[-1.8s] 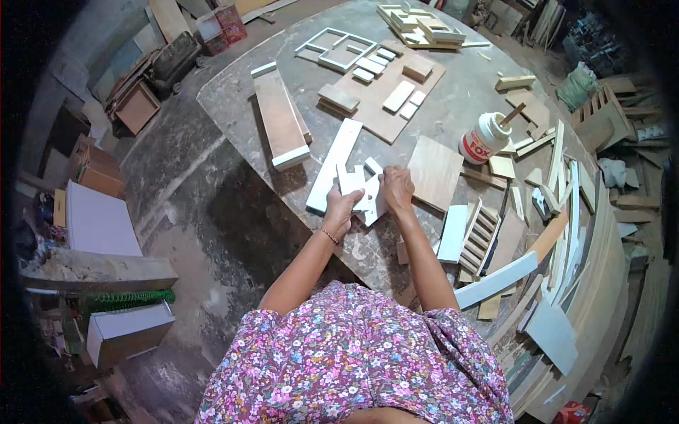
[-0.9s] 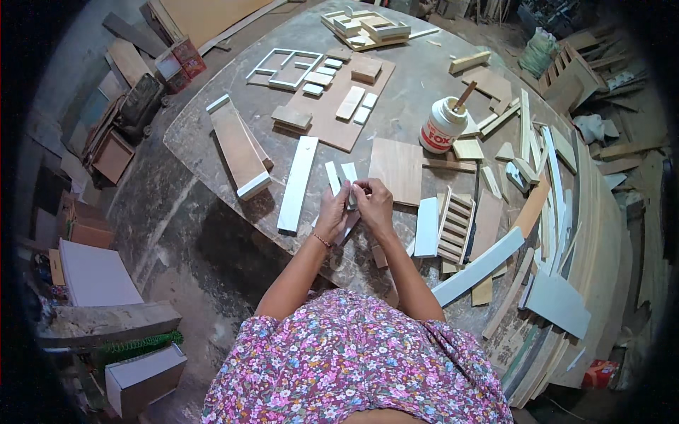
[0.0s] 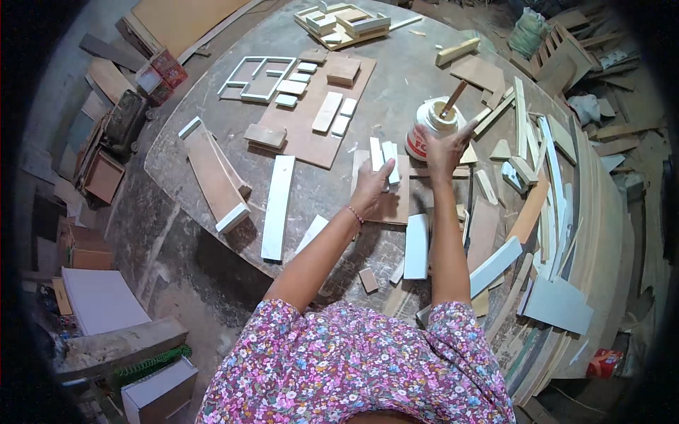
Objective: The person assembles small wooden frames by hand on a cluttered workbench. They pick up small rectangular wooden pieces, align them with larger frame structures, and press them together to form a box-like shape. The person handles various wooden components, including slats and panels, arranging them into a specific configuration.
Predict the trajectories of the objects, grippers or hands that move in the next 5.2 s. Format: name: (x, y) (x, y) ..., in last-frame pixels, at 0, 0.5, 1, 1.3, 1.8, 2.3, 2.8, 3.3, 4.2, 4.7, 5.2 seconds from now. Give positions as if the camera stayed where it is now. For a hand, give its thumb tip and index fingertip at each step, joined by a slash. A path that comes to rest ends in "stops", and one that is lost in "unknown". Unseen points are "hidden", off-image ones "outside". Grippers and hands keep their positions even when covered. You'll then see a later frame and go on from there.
white glue jar with red label and stick: (431, 128) (420, 127) (382, 110) (362, 73) (349, 55) stops
bunch of small white wooden strips: (384, 159) (386, 151) (347, 128) (325, 113) (322, 97) (314, 106) (259, 182) (146, 223) (117, 145) (120, 123) (145, 89)
left hand: (391, 160)/(390, 159) (395, 152)/(393, 153) (356, 126)/(353, 124) (333, 110)/(333, 111) (333, 92)/(335, 98) (329, 104)/(331, 104) (270, 183)/(270, 180) (154, 226)/(156, 222) (118, 150)/(124, 150) (119, 129)/(122, 128) (147, 94)/(149, 94)
right hand: (416, 126)/(478, 122) (409, 121)/(440, 106) (372, 103)/(404, 89) (349, 61)/(385, 49) (338, 37)/(370, 29) (333, 96)/(339, 97) (276, 183)/(281, 173) (150, 225)/(158, 212) (119, 144)/(126, 140) (120, 125)/(128, 119) (144, 89)/(154, 86)

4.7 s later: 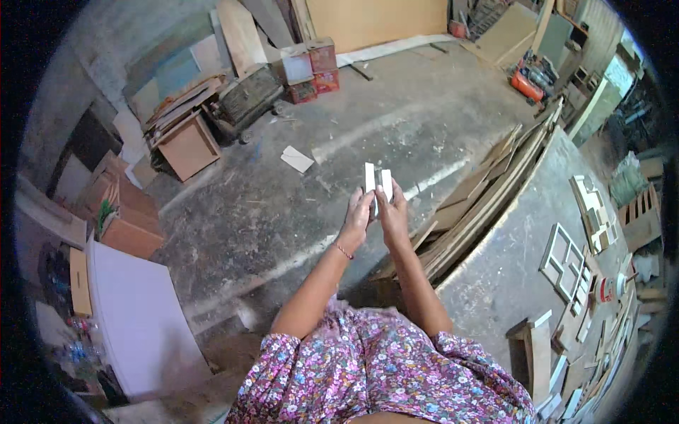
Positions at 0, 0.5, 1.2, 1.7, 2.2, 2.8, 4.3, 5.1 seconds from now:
wooden model house base with partitions: (594, 214) (594, 214) (594, 214) (594, 214) (594, 214) (594, 214) (590, 208) (579, 202)
bunch of small white wooden strips: (378, 184) (423, 111) (485, 70) (515, 73) (548, 100) (567, 139) (596, 163) (596, 163)
left hand: (368, 191)/(371, 191) (417, 151)/(419, 153) (477, 115)/(477, 117) (508, 121)/(508, 123) (537, 147)/(537, 151) (551, 179)/(548, 183) (567, 188)/(569, 190) (554, 193)/(556, 192)
right hand: (375, 188)/(382, 178) (426, 146)/(433, 148) (485, 112)/(488, 118) (512, 123)/(516, 133) (540, 151)/(544, 160) (551, 177)/(554, 191) (570, 195)/(574, 197) (565, 201)/(562, 202)

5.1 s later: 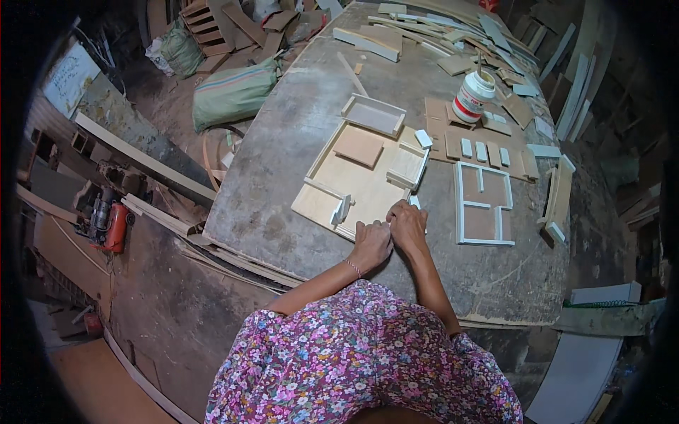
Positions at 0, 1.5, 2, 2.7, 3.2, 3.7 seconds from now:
wooden model house base with partitions: (363, 172) (367, 178) (320, 187) (330, 189) stops
small white wooden strip: hidden hidden hidden hidden (418, 208) (332, 244)
left hand: (391, 241)/(382, 236) (320, 158)/(314, 167) (274, 184)/(270, 196) (287, 185)/(283, 198) (283, 207)/(277, 208) (285, 239)/(284, 230)
right hand: (393, 215)/(391, 219) (418, 157)/(418, 162) (364, 147)/(374, 154) (405, 173)/(415, 168) (416, 213)/(424, 203) (331, 248)/(335, 224)

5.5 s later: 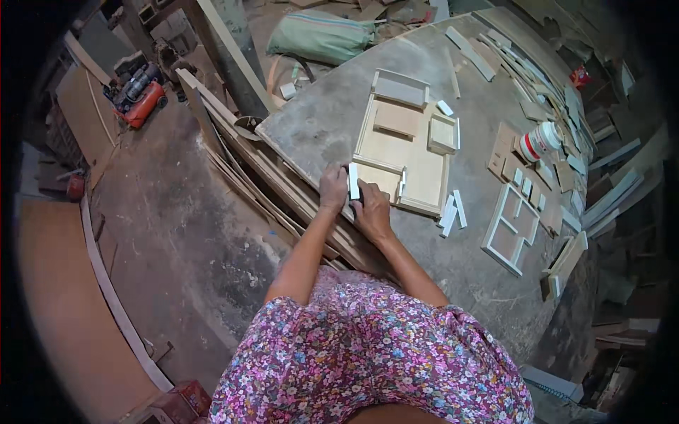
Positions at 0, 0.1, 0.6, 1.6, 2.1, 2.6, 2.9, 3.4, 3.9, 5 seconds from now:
small white wooden strip: (353, 181) (352, 176) (345, 180) (347, 175) (355, 180) (437, 164) (423, 177) (414, 175) (410, 168) (395, 156)
left hand: (344, 169)/(347, 164) (342, 169)/(345, 162) (338, 171)/(338, 163) (346, 188)/(339, 176) (351, 194)/(347, 183) (369, 191)/(366, 183) (379, 186)/(383, 180) (373, 179)/(377, 162) (367, 177)/(372, 161) (368, 177)/(370, 162)
right hand: (355, 202)/(361, 179) (350, 198)/(357, 176) (347, 204)/(359, 179) (350, 197)/(355, 185) (355, 190)/(360, 183) (429, 176)/(432, 169) (424, 185)/(430, 174) (417, 184)/(420, 173) (416, 176)/(417, 164) (405, 163)/(405, 152)

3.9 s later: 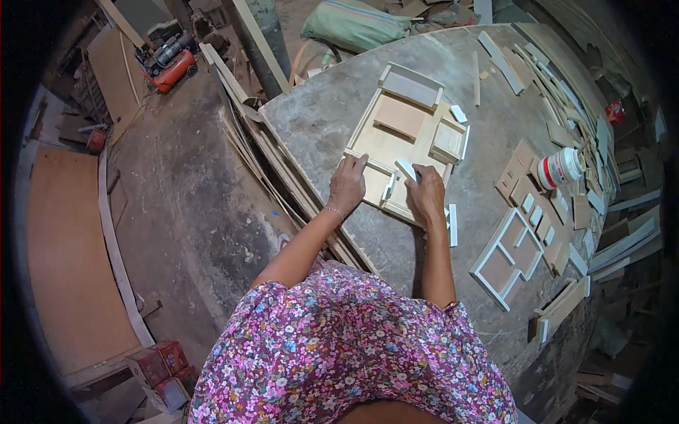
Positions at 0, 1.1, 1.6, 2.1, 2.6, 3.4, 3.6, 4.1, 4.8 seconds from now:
small white wooden strip: (406, 171) (392, 154) (391, 154) (392, 154) (391, 154) (383, 151) (375, 143) (351, 121) (371, 150)
left hand: (359, 173)/(366, 157) (360, 173)/(364, 157) (359, 173)/(365, 155) (360, 171)/(367, 158) (359, 175)/(368, 155) (354, 172)/(355, 164) (352, 172)/(349, 160) stops
right hand: (411, 180)/(415, 168) (401, 165)/(404, 153) (400, 166)/(403, 154) (401, 166)/(403, 154) (399, 165)/(402, 154) (397, 158)/(394, 145) (391, 150)/(387, 136) (369, 139)/(361, 124) (385, 155)/(387, 147)

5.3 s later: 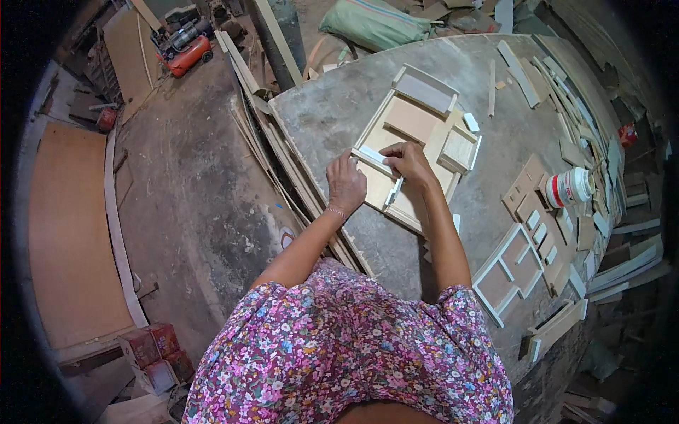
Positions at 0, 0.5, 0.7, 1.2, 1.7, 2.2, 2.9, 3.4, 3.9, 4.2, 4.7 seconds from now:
small white wooden strip: (375, 156) (375, 156) (377, 156) (379, 158) (379, 158) (379, 158) (380, 157) (377, 156) (379, 151) (381, 149) (407, 124)
small white wooden strip: hidden hidden hidden hidden (460, 233) (460, 228) (402, 160) (397, 153) stops
left hand: (360, 173)/(353, 159) (361, 171)/(361, 152) (370, 172)/(374, 154) (366, 176)/(375, 156) (441, 242)/(459, 227) (436, 235)/(453, 220) (358, 161)/(364, 150) (359, 168)/(367, 156) (358, 172)/(369, 153) stops
right hand: (387, 162)/(385, 154) (386, 164)/(383, 156) (387, 162)/(385, 154) (447, 212)/(452, 204) (449, 234)/(459, 224) (455, 234)/(460, 229) (407, 163)/(410, 154) (393, 166)/(394, 152) (387, 163)/(390, 149) (389, 160)/(395, 151) (413, 135)/(419, 128)

